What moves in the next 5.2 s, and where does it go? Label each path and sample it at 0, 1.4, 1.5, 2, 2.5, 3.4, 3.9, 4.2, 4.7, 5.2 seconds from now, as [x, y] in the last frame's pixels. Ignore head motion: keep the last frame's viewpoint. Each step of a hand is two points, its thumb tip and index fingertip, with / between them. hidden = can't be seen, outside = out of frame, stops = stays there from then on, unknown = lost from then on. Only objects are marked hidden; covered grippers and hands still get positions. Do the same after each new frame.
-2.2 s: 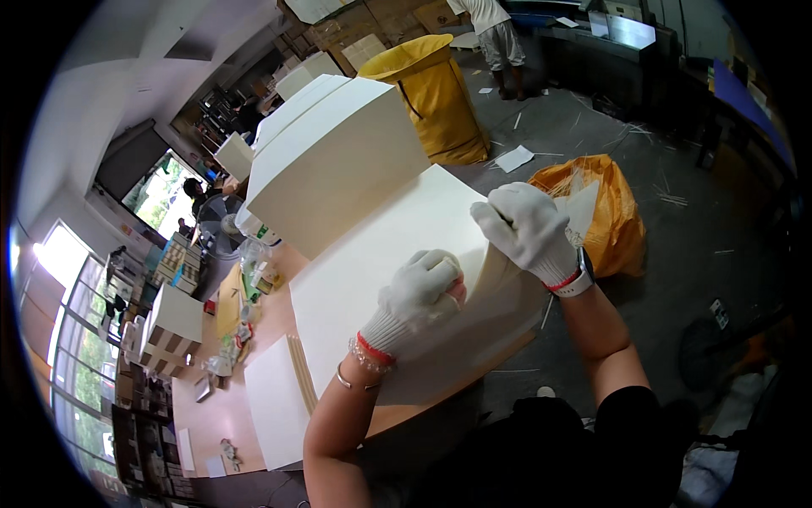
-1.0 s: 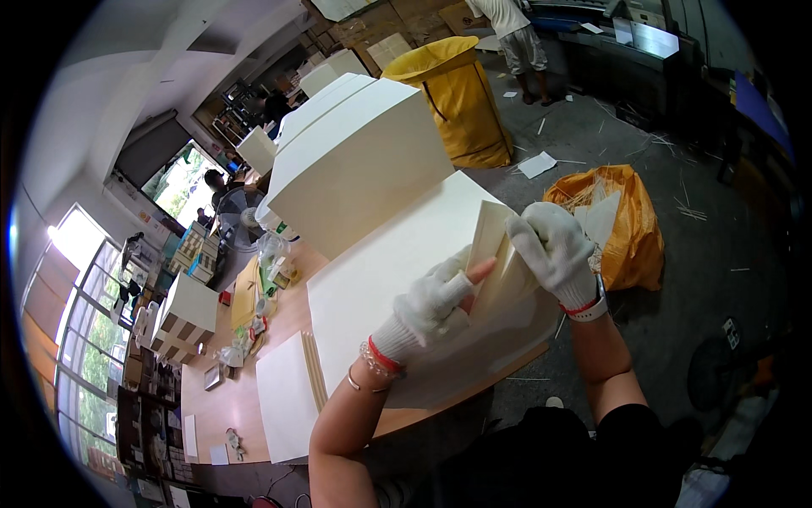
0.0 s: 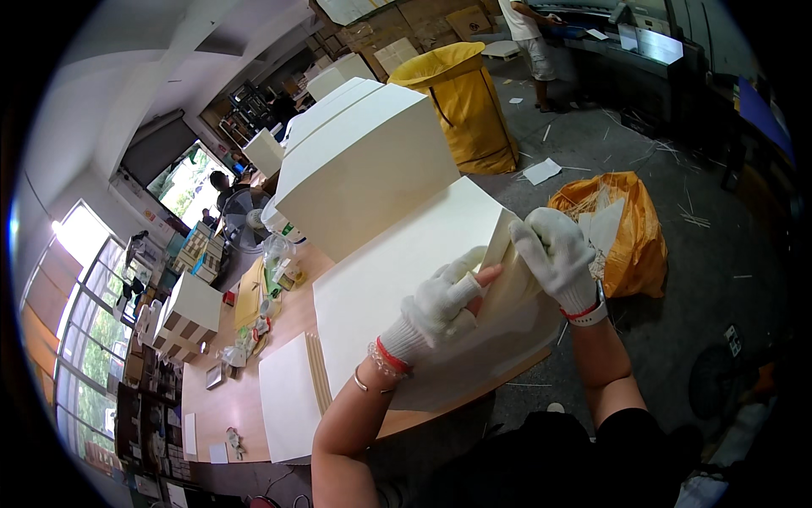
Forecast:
batch of white paper sheets: [411, 268] [410, 268] [411, 267] [411, 267] [413, 266] [394, 248] [236, 284] [237, 305] [242, 321] [309, 385]
left hand: [478, 316]/[494, 279] [477, 310]/[493, 279] [479, 309]/[494, 276] [485, 313]/[493, 280] [487, 313]/[493, 283] [437, 253]/[425, 236] [193, 322]/[174, 312] [170, 324]/[158, 314] [248, 368]/[217, 361] [281, 400]/[274, 398]
right hand: [520, 240]/[516, 224] [521, 246]/[518, 221] [522, 245]/[519, 220] [524, 237]/[522, 223] [526, 243]/[521, 219] [500, 282]/[494, 272] [366, 403]/[357, 389] [372, 403]/[364, 387] [363, 395]/[355, 387] [332, 409]/[329, 400]

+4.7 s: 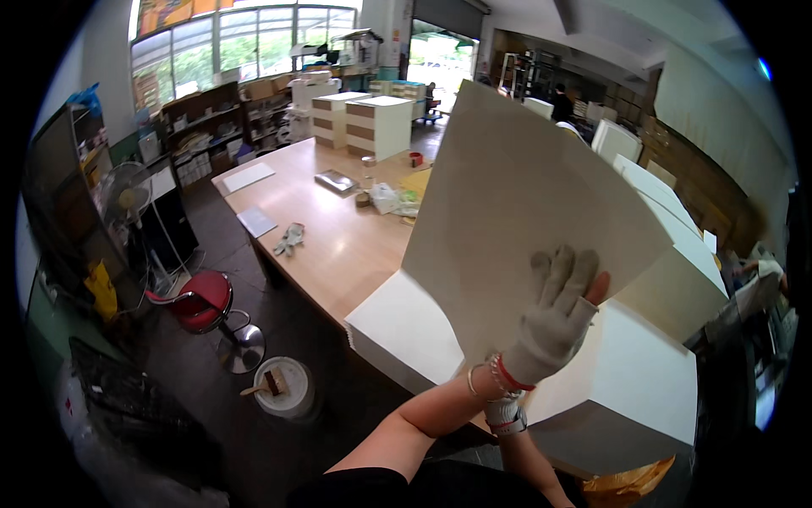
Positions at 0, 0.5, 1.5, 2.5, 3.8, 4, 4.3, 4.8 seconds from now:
batch of white paper sheets: [514, 222] [439, 305] [433, 312] [438, 301] stops
batch of white paper sheets: [641, 368] [641, 368] [641, 368] [641, 368] [657, 364] stops
left hand: [588, 299]/[599, 269] [412, 286]/[403, 274] [352, 329]/[360, 319] [357, 292]/[353, 297] [653, 429]/[659, 409] [654, 430]/[663, 413] [653, 428]/[672, 414] [656, 428]/[676, 417]
right hand: [486, 370]/[482, 356] [447, 347]/[449, 337] [436, 392]/[451, 368] [489, 433]/[491, 416] [697, 411]/[705, 402] [698, 412]/[706, 405] [704, 407]/[702, 409] [704, 406]/[701, 412]

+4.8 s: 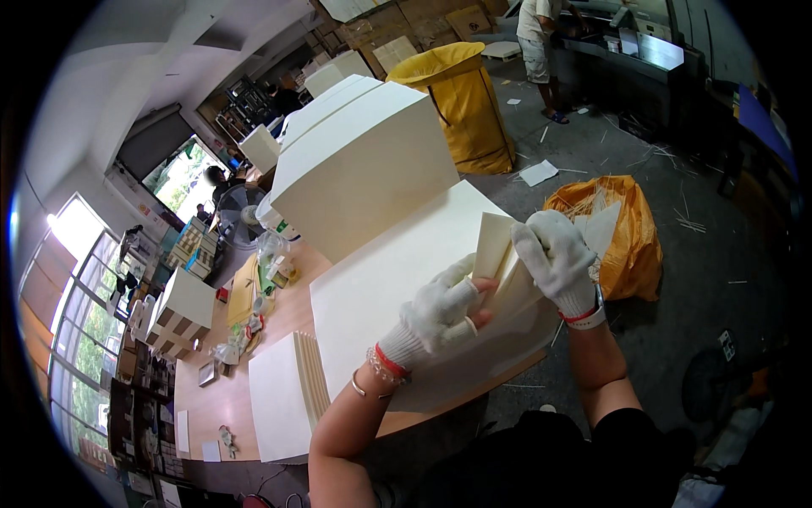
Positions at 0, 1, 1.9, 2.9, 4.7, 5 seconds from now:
batch of white paper sheets: [409, 271] [409, 271] [408, 271] [408, 270] [214, 302] [236, 295]
left hand: [485, 319]/[497, 283] [485, 316]/[497, 282] [485, 316]/[493, 286] [487, 319]/[487, 290] [191, 335]/[156, 321] [170, 301]/[158, 292]
right hand: [518, 232]/[527, 238] [521, 235]/[525, 232] [518, 233]/[528, 238] [521, 236]/[523, 231] [402, 369]/[390, 347] [374, 402]/[363, 389]

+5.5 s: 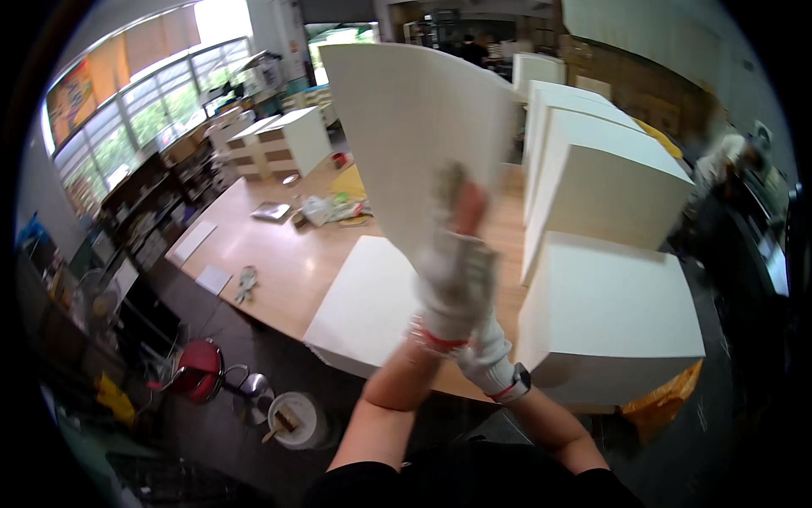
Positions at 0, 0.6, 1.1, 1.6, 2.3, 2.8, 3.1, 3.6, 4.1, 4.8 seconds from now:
batch of white paper sheets: [421, 159] [399, 301] [397, 305] [394, 305] [393, 304] [389, 295] stops
batch of white paper sheets: [612, 300] [612, 300] [612, 300] [612, 300] [612, 300] [612, 300] [612, 300] [626, 288] [643, 288] [639, 286]
left hand: [481, 232]/[471, 189] [373, 292]/[360, 279] [350, 298]/[341, 287] [321, 351]/[324, 343] [318, 350]/[324, 341] [326, 300]/[322, 292] [510, 317]/[523, 295] [646, 349]/[644, 340] [651, 348]/[651, 338] [650, 354]/[670, 329]
right hand: [449, 337]/[469, 298] [418, 342]/[434, 330] [420, 345]/[448, 326] [414, 385]/[422, 359] [414, 383]/[421, 360] [549, 398]/[546, 388] [698, 347]/[702, 340] [691, 326]/[699, 330] [692, 324]/[700, 311] [692, 323]/[702, 312]

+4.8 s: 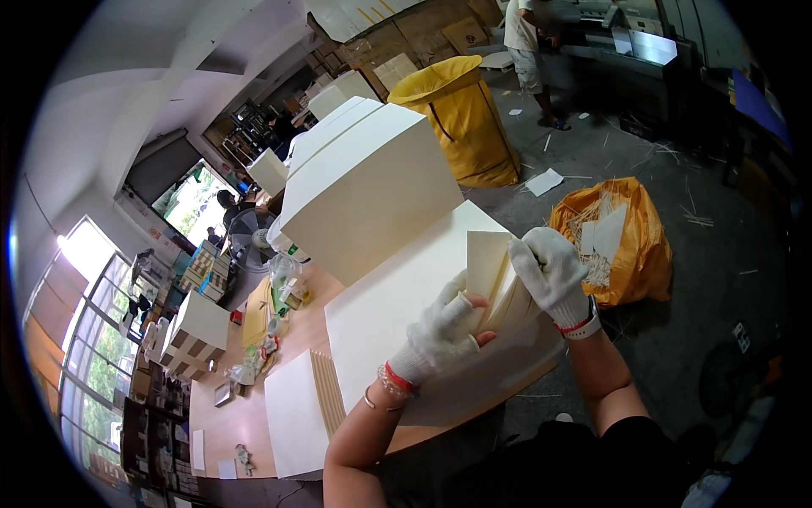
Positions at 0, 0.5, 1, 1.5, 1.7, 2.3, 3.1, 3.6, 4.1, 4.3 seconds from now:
batch of white paper sheets: [416, 290] [415, 289] [415, 288] [416, 288] [416, 288] [414, 288] [416, 289] [415, 288] [409, 301] [415, 307]
left hand: [490, 334]/[490, 294] [488, 331]/[494, 291] [493, 334]/[494, 301] [488, 330]/[497, 294] [487, 328]/[496, 289] [489, 330]/[493, 295] [477, 325]/[497, 300] [481, 324]/[493, 306] [485, 327]/[490, 295] [504, 323]/[503, 274]
right hand: [516, 265]/[513, 246] [517, 262]/[515, 246] [519, 263]/[515, 244] [519, 261]/[515, 244] [520, 261]/[518, 243] [521, 260]/[516, 244] [520, 263]/[519, 244] [521, 253]/[523, 253] [533, 262]/[533, 244] [514, 316]/[512, 307]

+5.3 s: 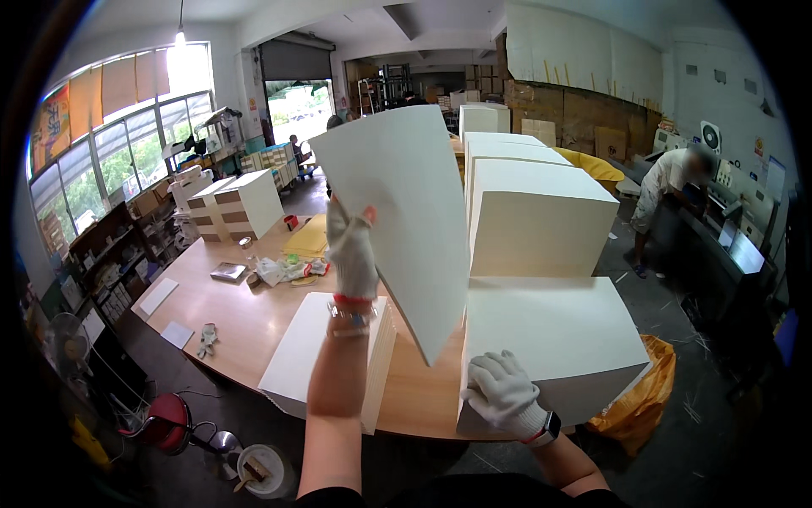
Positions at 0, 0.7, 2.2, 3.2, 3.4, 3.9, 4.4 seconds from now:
batch of white paper sheets: [406, 216] [364, 266] [328, 352] [330, 342] stops
batch of white paper sheets: [552, 326] [552, 326] [552, 326] [552, 326] [552, 326] [556, 313] [554, 308]
left hand: [368, 208]/[349, 179] [412, 295]/[395, 250] [273, 395]/[273, 383] [425, 356]/[434, 340] [557, 375]/[568, 361] [590, 359]/[586, 354] [590, 362]/[592, 348]
right hand: [469, 391]/[480, 379] [398, 373]/[385, 359] [359, 421]/[363, 400] [645, 351]/[650, 339] [641, 359]/[643, 359] [630, 329]/[632, 321] [635, 328]/[635, 324]

